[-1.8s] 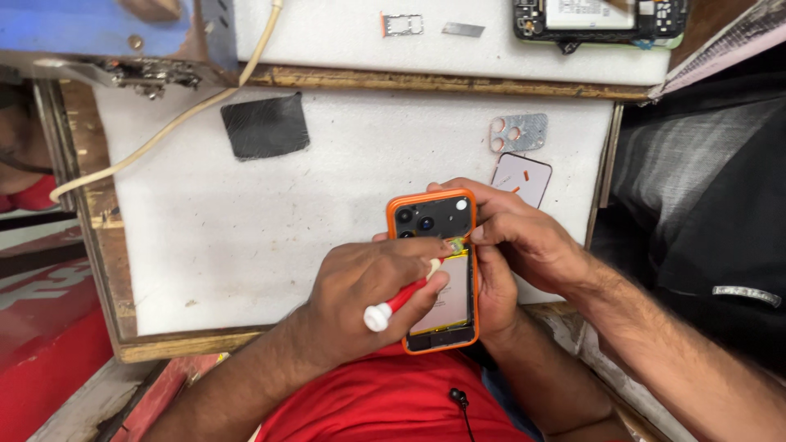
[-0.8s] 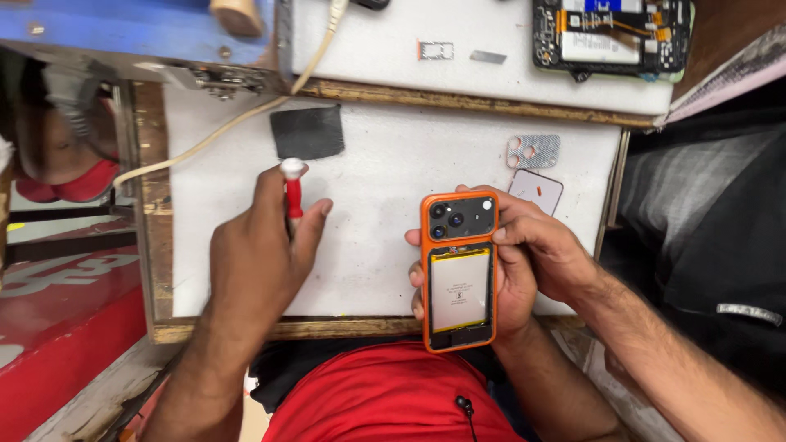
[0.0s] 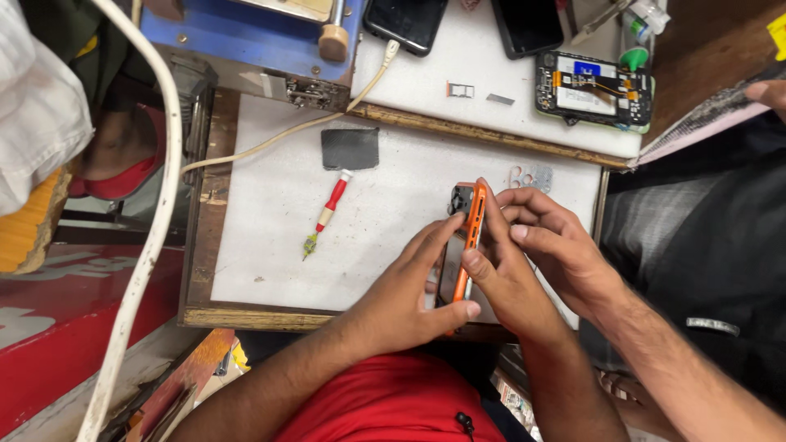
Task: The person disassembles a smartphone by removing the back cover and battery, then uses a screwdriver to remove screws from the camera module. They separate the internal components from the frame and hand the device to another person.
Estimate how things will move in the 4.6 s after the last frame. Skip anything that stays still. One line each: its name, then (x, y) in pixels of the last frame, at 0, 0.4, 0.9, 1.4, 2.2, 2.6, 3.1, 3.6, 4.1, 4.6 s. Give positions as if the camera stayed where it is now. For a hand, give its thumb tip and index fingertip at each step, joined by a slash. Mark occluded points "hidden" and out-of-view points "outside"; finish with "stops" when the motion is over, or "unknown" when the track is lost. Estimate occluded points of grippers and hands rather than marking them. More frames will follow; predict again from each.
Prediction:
orange phone back frame: (465, 246) (466, 247) (465, 237) (467, 226) (468, 242) (430, 233) (423, 212) (444, 203) (447, 207) (452, 207)
phone body with battery and circuit board: (453, 253) (455, 252) (452, 245) (456, 237) (462, 249) (434, 239) (429, 213) (431, 205) (433, 207) (439, 208)
left hand: (471, 314)/(455, 215) (459, 304)/(460, 208) (464, 291)/(466, 197) (467, 292)/(471, 200) (411, 252)/(443, 250) (417, 277)/(428, 209) (453, 282)/(410, 187) (468, 261)/(407, 178) (471, 260)/(398, 182) (469, 267)/(402, 186)
right hand: (519, 232)/(498, 205) (468, 259)/(486, 176) (466, 266)/(485, 170) (474, 267)/(478, 172) (488, 268)/(489, 187) (467, 282)/(480, 225) (457, 288)/(453, 238) (461, 250)/(457, 210) (464, 235)/(463, 211) (463, 227)/(464, 196)

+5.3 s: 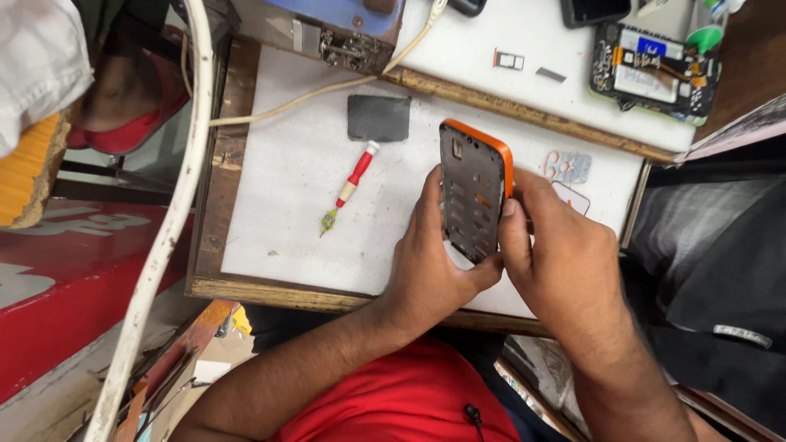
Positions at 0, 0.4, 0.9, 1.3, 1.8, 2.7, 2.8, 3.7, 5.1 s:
orange phone back frame: (486, 193) (513, 206) (535, 213) (594, 228) (598, 217) (585, 218) (581, 238) stops
phone body with battery and circuit board: (472, 194) (489, 204) (491, 196) (464, 213) (438, 188) (399, 186) (400, 187) (398, 191) (457, 206)
left hand: (501, 262)/(437, 167) (506, 268)/(448, 172) (493, 258)/(449, 154) (466, 271)/(452, 177) (431, 228)/(431, 173) (373, 212)/(392, 182) (373, 211)/(392, 183) (368, 214)/(392, 182) (416, 216)/(458, 202)
right hand: (511, 202)/(516, 166) (539, 189)/(535, 156) (554, 182)/(544, 152) (510, 168)/(494, 127) (539, 157)/(515, 131) (565, 183)/(558, 145) (567, 185)/(576, 144) (460, 225)/(472, 219) (557, 217)/(560, 207)

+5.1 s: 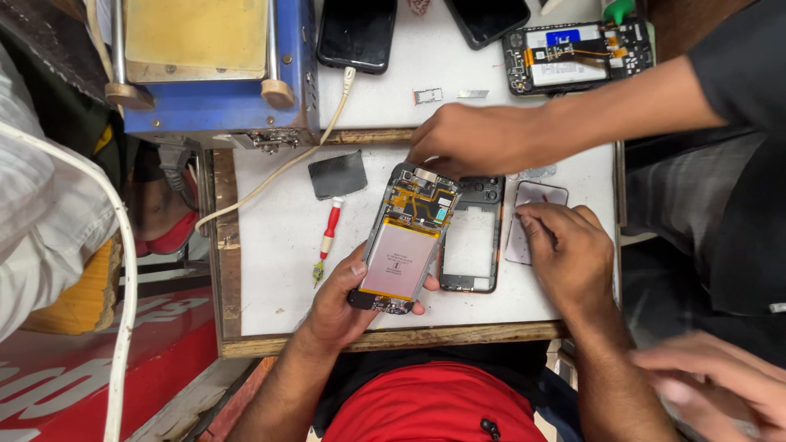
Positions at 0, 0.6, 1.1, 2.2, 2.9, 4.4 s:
phone body with battery and circuit board: (405, 239) (401, 238) (394, 235) (398, 239) (398, 238) (379, 234)
left hand: (361, 260)/(413, 233) (351, 256)/(411, 232) (352, 254)/(405, 228) (354, 258)/(407, 231) (355, 256)/(408, 234) (339, 255)/(388, 225)
right hand: (525, 219)/(524, 209) (436, 229)/(443, 208) (421, 226)/(427, 205) (430, 231)/(440, 200) (456, 232)/(425, 223) (414, 228)/(397, 201)

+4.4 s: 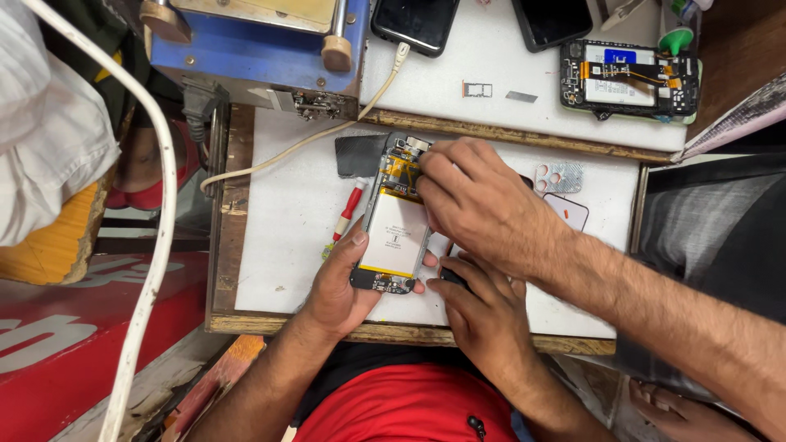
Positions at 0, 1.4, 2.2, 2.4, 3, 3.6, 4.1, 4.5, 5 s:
phone body with battery and circuit board: (399, 215) (393, 208) (487, 273) (481, 276) (476, 272) (482, 264) (480, 262) stops
left hand: (358, 230)/(407, 208) (352, 223)/(399, 199) (430, 286)/(461, 267) (439, 294)/(470, 273) (452, 286)/(464, 265) (455, 268)/(470, 257) (452, 265)/(472, 254) (451, 259)/(472, 249) (454, 247)/(479, 243)
right hand: (437, 213)/(426, 183) (586, 330)/(570, 337) (700, 279)/(603, 294) (530, 267)/(521, 210) (514, 260)/(546, 210) (510, 256)/(550, 195) (513, 248)/(545, 191) (501, 251)/(534, 182) (507, 240)/(531, 184)

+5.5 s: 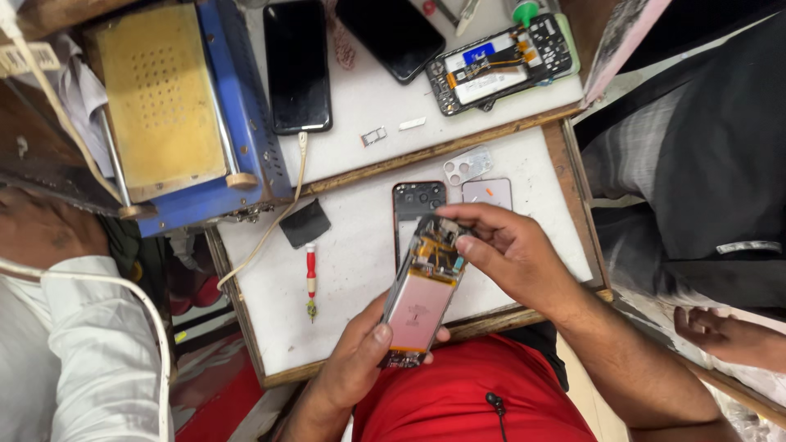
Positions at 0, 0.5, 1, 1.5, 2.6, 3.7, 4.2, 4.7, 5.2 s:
phone body with battery and circuit board: (425, 292) (442, 303) (446, 300) (427, 293) (430, 289) (419, 249) (379, 260) (393, 238) (405, 223)
left hand: (384, 322)/(422, 286) (405, 340)/(438, 299) (410, 329)/(441, 291) (387, 310)/(431, 277) (392, 311)/(428, 274) (400, 191)/(437, 170) (336, 285)/(371, 242) (351, 244)/(390, 207) (382, 241)/(385, 199)
right hand: (458, 243)/(439, 212) (458, 259)/(450, 238) (465, 254)/(453, 228) (457, 268)/(462, 239) (467, 255)/(457, 242) (445, 241)/(440, 211) (485, 214)/(410, 210) (427, 248)/(416, 197) (441, 229)/(424, 194)

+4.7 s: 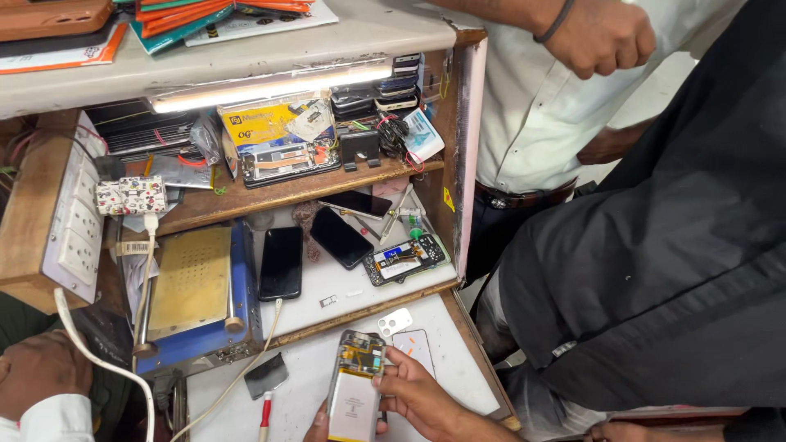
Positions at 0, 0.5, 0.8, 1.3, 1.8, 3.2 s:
red and white screwdriver: (264, 421) (264, 421) (264, 421) (264, 421) (338, 413) (368, 371)
phone body with battery and circuit board: (356, 390) (366, 383) (368, 381) (403, 370) (401, 386) (398, 391)
left hand: (323, 404)/(356, 379) (349, 410)/(353, 378) (351, 409)/(352, 383) (292, 431)/(267, 408) (349, 418)/(338, 404) (377, 379)/(370, 368)
right hand: (376, 378)/(370, 350) (386, 366)/(375, 348) (387, 372)/(380, 341) (419, 356)/(410, 327) (417, 373)/(406, 340) (411, 368)/(398, 347)

